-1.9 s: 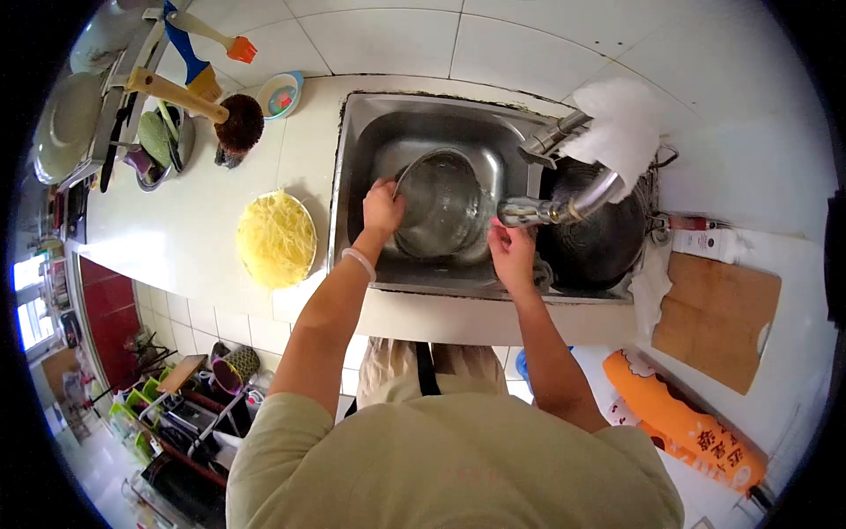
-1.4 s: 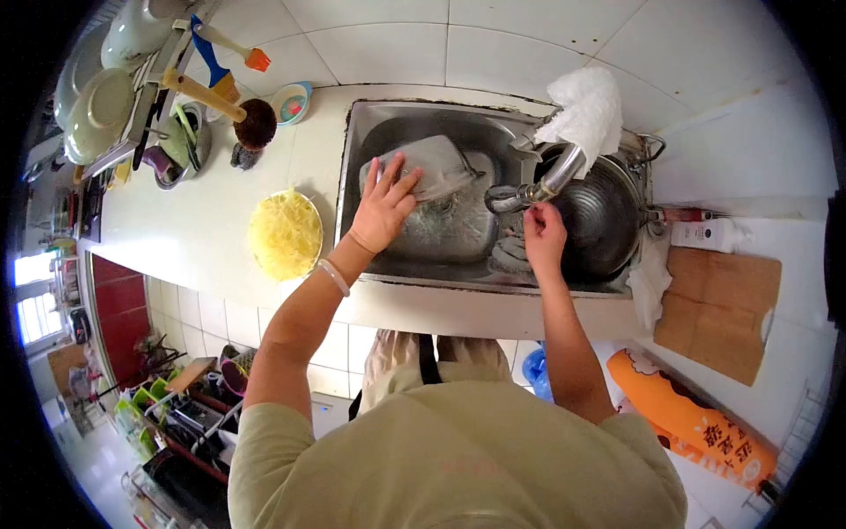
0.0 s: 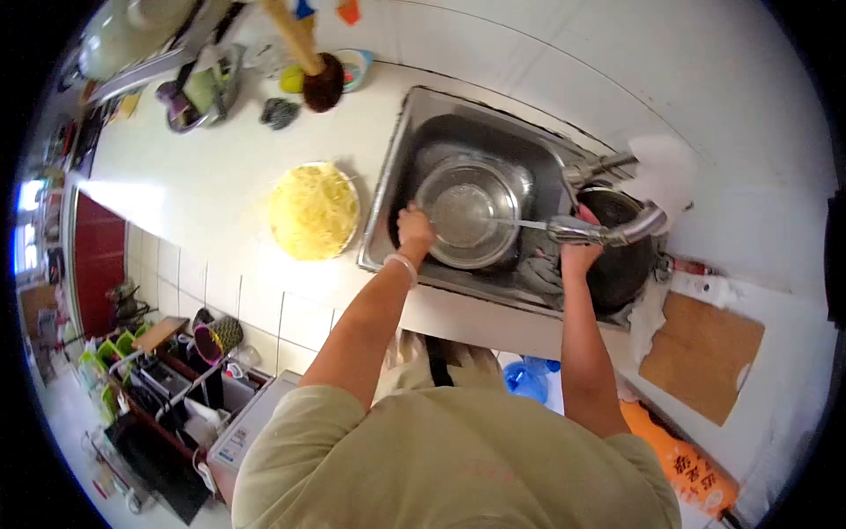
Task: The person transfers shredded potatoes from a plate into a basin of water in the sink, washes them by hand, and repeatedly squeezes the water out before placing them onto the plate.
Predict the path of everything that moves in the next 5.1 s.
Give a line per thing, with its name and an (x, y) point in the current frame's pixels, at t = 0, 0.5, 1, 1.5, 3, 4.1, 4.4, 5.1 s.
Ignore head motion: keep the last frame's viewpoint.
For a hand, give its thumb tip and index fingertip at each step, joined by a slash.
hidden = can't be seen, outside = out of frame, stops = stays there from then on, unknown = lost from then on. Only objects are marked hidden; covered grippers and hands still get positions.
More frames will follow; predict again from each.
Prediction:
white patterned plate: (315, 210) (315, 210) (316, 211) (443, 237) (457, 251) (485, 210) (465, 202) (470, 214)
bunch of shredded potatoes: (312, 210) (312, 210) (311, 209) (444, 231) (471, 210) stops
left hand: (426, 223)/(415, 211) (261, 229)/(260, 225) (273, 230)/(278, 218) (396, 222)/(407, 214) (334, 257)/(330, 254) (455, 216)/(454, 214) (444, 206)/(449, 195) (442, 225)/(446, 213)
right hand: (576, 218)/(579, 207) (369, 184)/(368, 187) (361, 191)/(364, 192) (494, 239)/(492, 237) (499, 262)/(496, 270) (519, 234)/(514, 237) (503, 221)/(499, 224) (480, 211)/(483, 210)

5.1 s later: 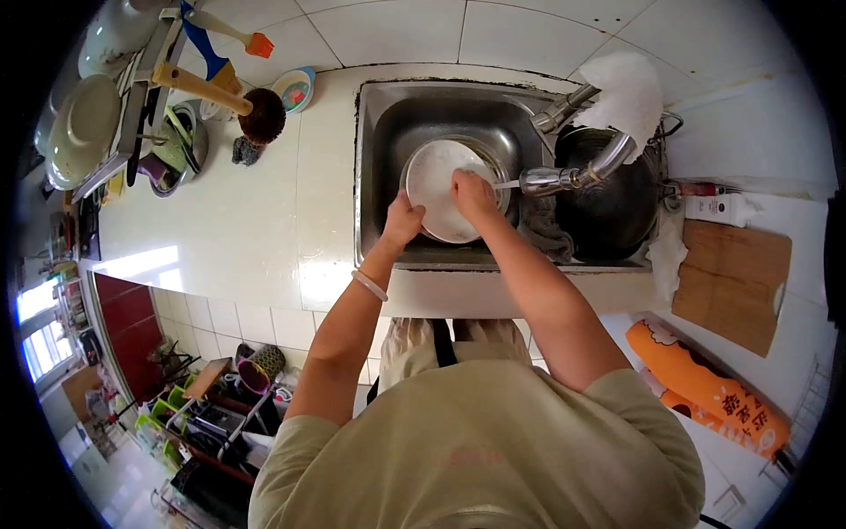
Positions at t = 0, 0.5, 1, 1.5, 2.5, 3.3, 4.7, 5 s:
white patterned plate: (451, 190) (433, 177) (310, 235) stops
bunch of shredded potatoes: (439, 188) (439, 188) (439, 188) (439, 188) (450, 181) (454, 186) (456, 180) (456, 177)
left hand: (421, 209)/(424, 197) (395, 204)/(390, 179) (300, 273)/(294, 259) (298, 279)/(293, 284) (445, 178)/(434, 181) (456, 177)/(441, 169) (451, 196)/(444, 172) (449, 184)/(436, 160)
right hand: (458, 185)/(461, 183) (496, 174)/(496, 178) (491, 170)/(489, 175) (497, 177)/(491, 167) (458, 185)/(467, 179) (467, 169)/(468, 172) (468, 194)/(476, 179) (465, 180)/(483, 160)

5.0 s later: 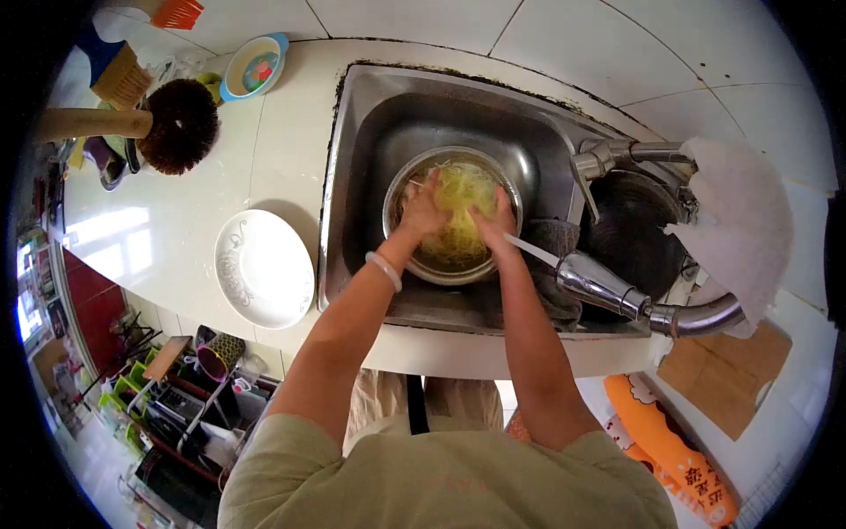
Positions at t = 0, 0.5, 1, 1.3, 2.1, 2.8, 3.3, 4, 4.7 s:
left hand: (447, 214)/(434, 177) (457, 226)/(451, 192) (445, 220)/(442, 195) (454, 243)/(444, 203) (480, 240)/(484, 221) (464, 260)/(461, 250) (432, 257)/(429, 246) (459, 255)/(458, 247) (439, 224)/(416, 187)
right hand: (468, 210)/(494, 187) (461, 217)/(471, 201) (458, 216)/(472, 203) (463, 239)/(479, 206) (508, 202)/(506, 197) (532, 225)/(510, 203) (509, 231)/(494, 216) (556, 212)/(551, 205) (498, 211)/(505, 195)

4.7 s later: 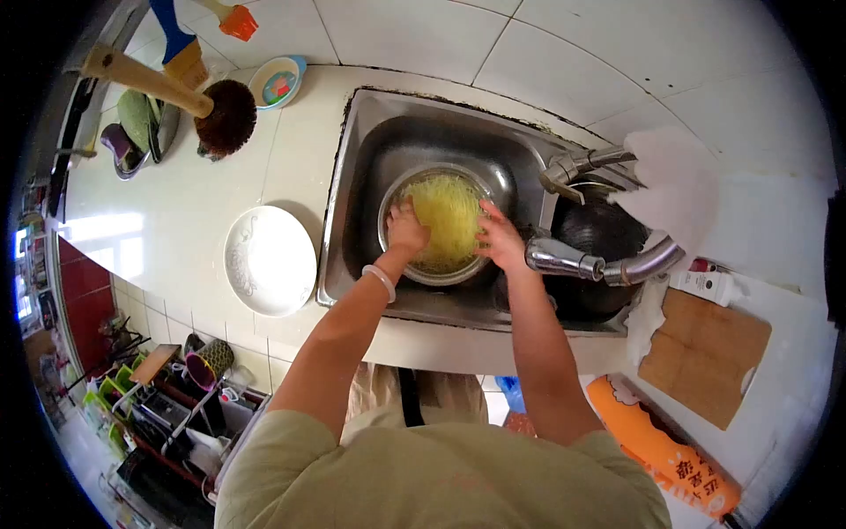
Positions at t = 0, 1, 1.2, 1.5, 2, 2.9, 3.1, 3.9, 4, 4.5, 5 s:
bunch of shredded potatoes: (443, 218) (447, 216) (457, 216) (468, 218) (483, 226) (481, 226) (489, 224) (498, 229) (499, 227) (480, 217) (501, 230)
left hand: (427, 230)/(407, 197) (446, 242)/(442, 211) (450, 251)/(443, 210) (457, 259)/(450, 208) (471, 274)/(460, 211) (472, 278)/(456, 211) (476, 276)/(459, 211) (482, 281)/(464, 222) (482, 279)/(462, 222) (473, 263)/(456, 205) (488, 284)/(469, 222)
right hand: (477, 216)/(484, 205) (434, 221)/(454, 207) (439, 226)/(462, 208) (453, 237)/(467, 211) (471, 251)/(492, 215) (475, 254)/(494, 214) (487, 255)/(500, 218) (495, 261)/(511, 228) (498, 259)/(518, 224) (477, 235)/(496, 201) (513, 259)/(545, 222)

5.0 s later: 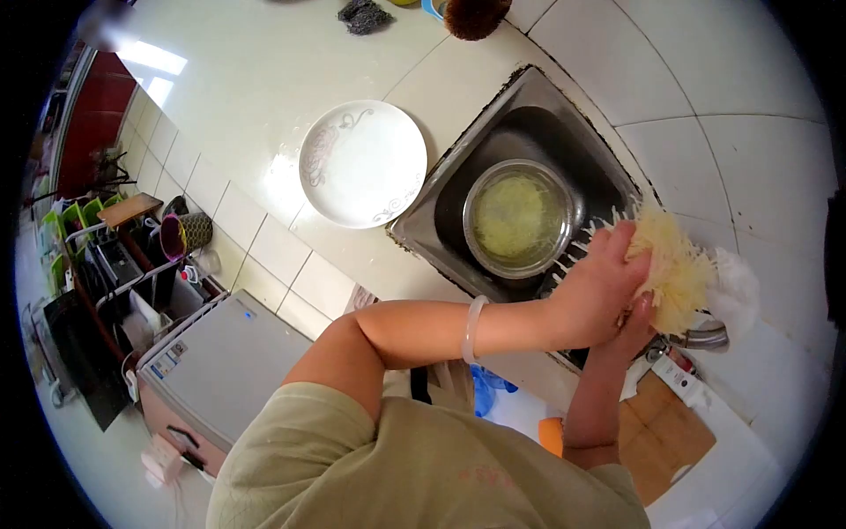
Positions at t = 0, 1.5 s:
bunch of shredded potatoes: (665, 268) (619, 236)
left hand: (631, 301)/(654, 252) (592, 265)/(615, 224)
right hand: (642, 290)/(657, 274) (595, 252)/(611, 230)

